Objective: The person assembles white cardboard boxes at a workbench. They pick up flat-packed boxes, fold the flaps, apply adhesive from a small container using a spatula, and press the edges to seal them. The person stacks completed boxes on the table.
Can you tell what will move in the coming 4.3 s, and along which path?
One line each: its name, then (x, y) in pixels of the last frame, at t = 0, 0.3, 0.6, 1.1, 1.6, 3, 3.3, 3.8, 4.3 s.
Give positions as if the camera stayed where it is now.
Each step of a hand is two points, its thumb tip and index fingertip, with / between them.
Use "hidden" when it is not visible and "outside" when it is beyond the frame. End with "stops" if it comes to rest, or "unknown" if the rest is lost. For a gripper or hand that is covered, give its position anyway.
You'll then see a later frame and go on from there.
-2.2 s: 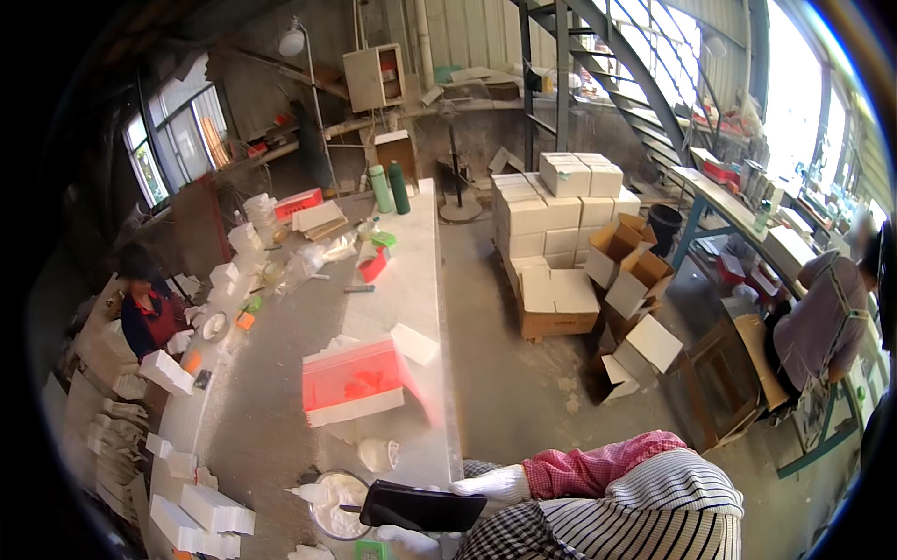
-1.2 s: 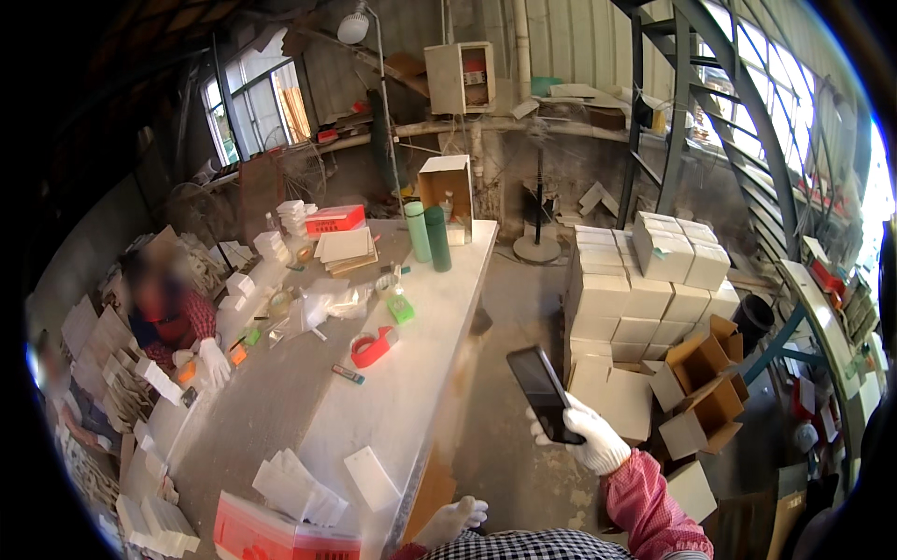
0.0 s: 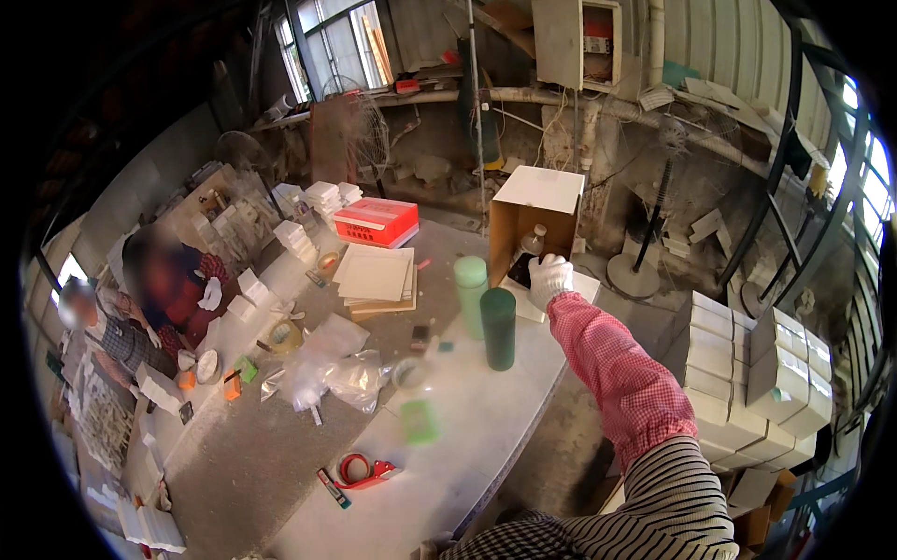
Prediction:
black smartphone: (523, 270) (530, 271) (540, 273) (560, 276) (628, 376) (614, 381) (613, 381) (609, 378) (594, 369)
white cardboard piece: (520, 298) (520, 298) (520, 298) (520, 298) (516, 286) (518, 279) stops
left hand: (448, 521)/(462, 522) (451, 507)/(463, 508) (456, 498)/(468, 497) (554, 369)/(538, 349) (530, 329)/(508, 321) (526, 266)/(509, 266) (526, 265)/(510, 266) (532, 261)/(518, 261) (535, 291)/(523, 290)
right hand: (529, 287)/(537, 265) (534, 277)/(539, 262) (548, 266)/(552, 247) (576, 303)/(587, 264) (630, 399)/(646, 375) (619, 402)/(624, 379) (617, 400)/(621, 379) (615, 397)/(617, 385) (602, 388)/(604, 374)

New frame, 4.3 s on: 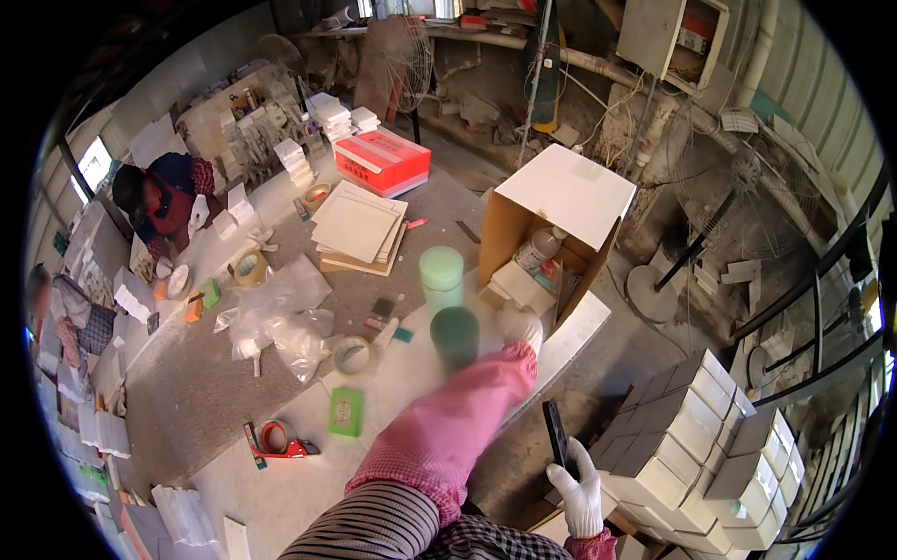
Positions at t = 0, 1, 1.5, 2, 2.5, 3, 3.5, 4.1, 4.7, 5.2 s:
left hand: (534, 304)/(521, 296) (458, 482)/(460, 469) (433, 494)/(433, 481) (429, 494)/(432, 483) (410, 512)/(417, 509) (375, 543)/(384, 539) outside outside outside unknown
right hand: (554, 468)/(568, 443) (555, 269)/(560, 254) (572, 261)/(575, 240) (550, 279)/(554, 278) (523, 415)/(527, 413) (441, 526)/(430, 519) outside outside outside outside

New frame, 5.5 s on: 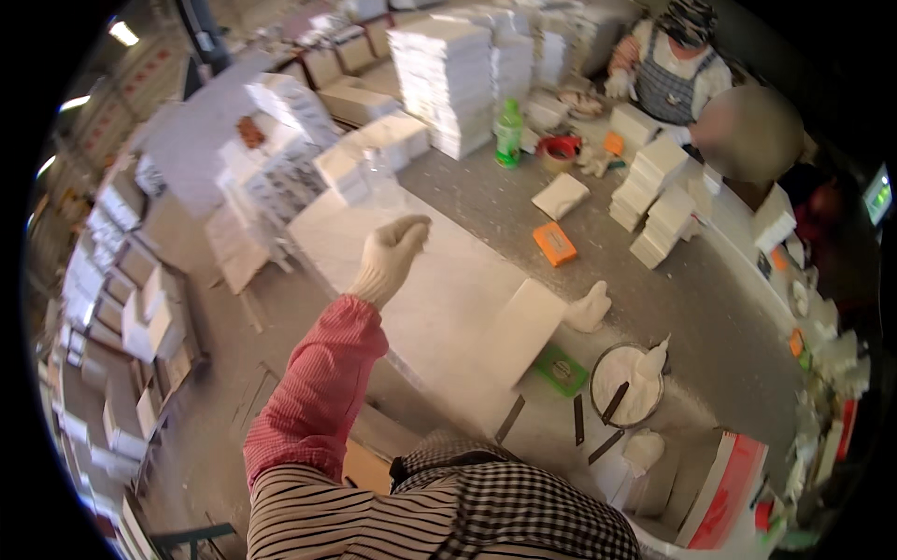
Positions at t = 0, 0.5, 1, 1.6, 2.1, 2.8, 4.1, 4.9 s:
white rectangular tile: (524, 328) (524, 328) (524, 328) (516, 327) (514, 331) (442, 291) (406, 278) (406, 278)
left hand: (418, 230)/(424, 225) (490, 329)/(503, 305) (497, 348)/(515, 308) (502, 320)/(515, 305) (472, 319)/(489, 313) (408, 290)/(423, 298) (549, 337)/(572, 305) (545, 301)/(547, 258)
right hand: (572, 476)/(568, 470) (546, 376)/(558, 361) (519, 326)/(541, 292) (520, 327)/(552, 300) (523, 391)/(537, 364) (500, 412)/(531, 402) (500, 369)/(540, 358) (509, 370)/(538, 355)

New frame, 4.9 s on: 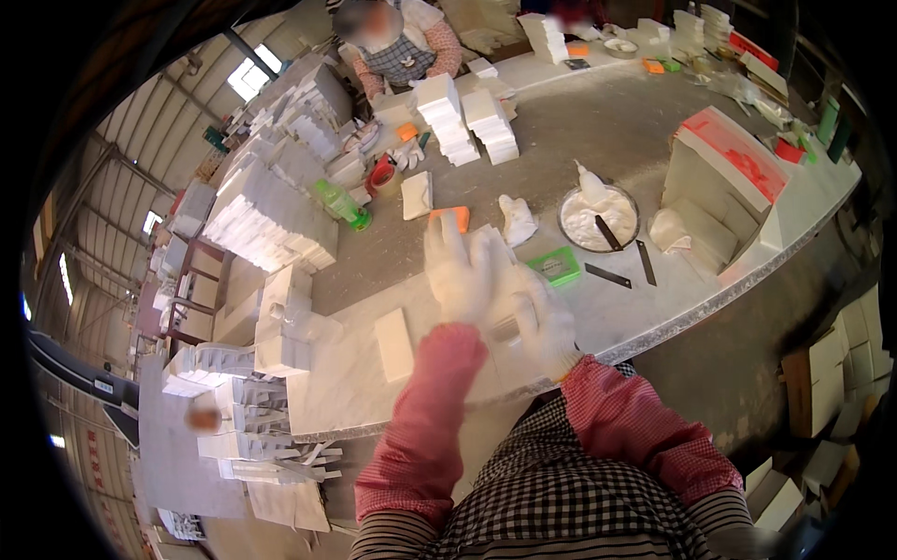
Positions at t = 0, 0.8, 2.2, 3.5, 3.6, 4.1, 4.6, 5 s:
white rectangular tile: (492, 273) (464, 302) (402, 332) (399, 343) stops
white rectangular tile: hidden (493, 274) (493, 274) (489, 271) (489, 273) (498, 338) (513, 284) (521, 283)
left hand: (482, 237)/(449, 215) (443, 314)/(454, 310) (428, 337)/(391, 329) (466, 299)/(480, 313) (459, 297)/(474, 310) (444, 303)/(449, 310) (476, 286)/(489, 277) (491, 274)/(501, 266)
right hand: (520, 298)/(523, 267) (517, 310)/(515, 281) (518, 309)/(517, 277) (549, 312)/(551, 281) (549, 298)/(556, 264) (539, 320)/(530, 314) (553, 310)/(544, 296) (549, 309)/(545, 300)

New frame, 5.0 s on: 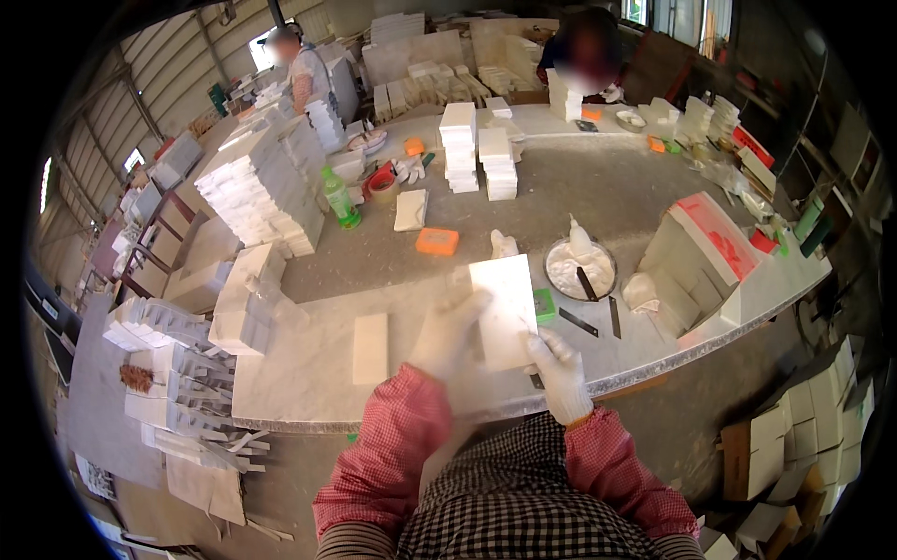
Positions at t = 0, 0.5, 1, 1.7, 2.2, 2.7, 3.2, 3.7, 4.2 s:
thin metal spatula blade: (586, 284) (586, 284) (586, 284) (587, 275) (580, 283) (579, 278) (548, 290) (540, 287) (532, 284)
left hand: (483, 297)/(490, 293) (507, 292)/(514, 279) (500, 295)/(506, 283) (499, 286)/(505, 276) stops
right hand: (528, 340)/(522, 332) (541, 329)/(531, 325) (574, 302)/(573, 296) (591, 282)/(597, 282) (587, 284)/(592, 285) (588, 284)/(587, 290) (567, 301)/(564, 313) (562, 303)/(564, 301) (552, 294)/(548, 308)

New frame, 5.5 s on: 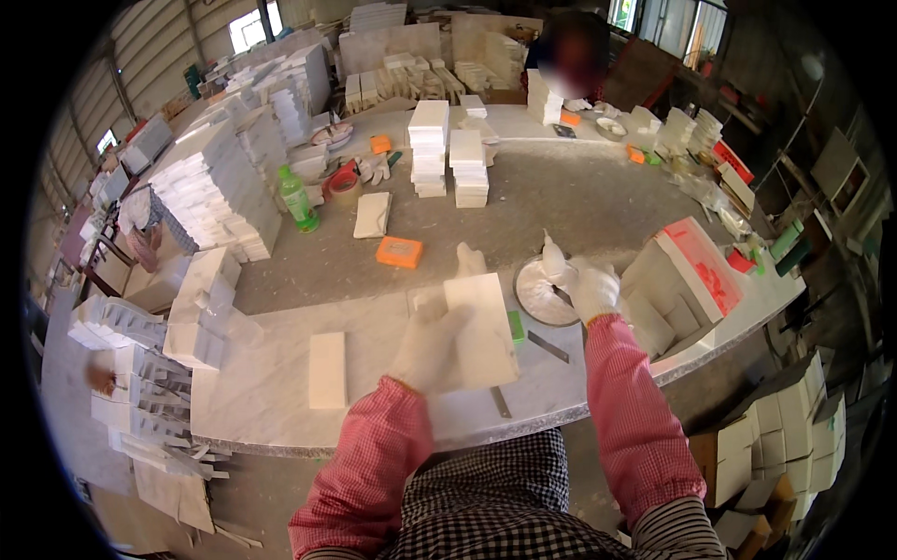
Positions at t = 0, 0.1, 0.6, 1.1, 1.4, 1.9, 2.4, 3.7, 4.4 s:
small white glue bottle: (554, 259) (555, 258) (554, 253) (534, 321) (527, 327) (525, 325) (528, 325) (559, 261) (560, 258)
left hand: (465, 312)/(471, 299) (465, 313)/(470, 299) (466, 308)/(472, 299) (469, 309)/(476, 298) (471, 309)/(476, 297) (471, 307)/(478, 301) (471, 306)/(481, 301) (471, 309)/(475, 300) (480, 289)/(484, 280)
right hand: (567, 274)/(575, 272) (560, 257)/(569, 250) (548, 245)/(559, 258) (549, 329)/(547, 319) (540, 328)/(535, 318) (537, 327)/(539, 323) (539, 328)/(537, 324) (568, 280)/(577, 281) (573, 307)/(582, 305)

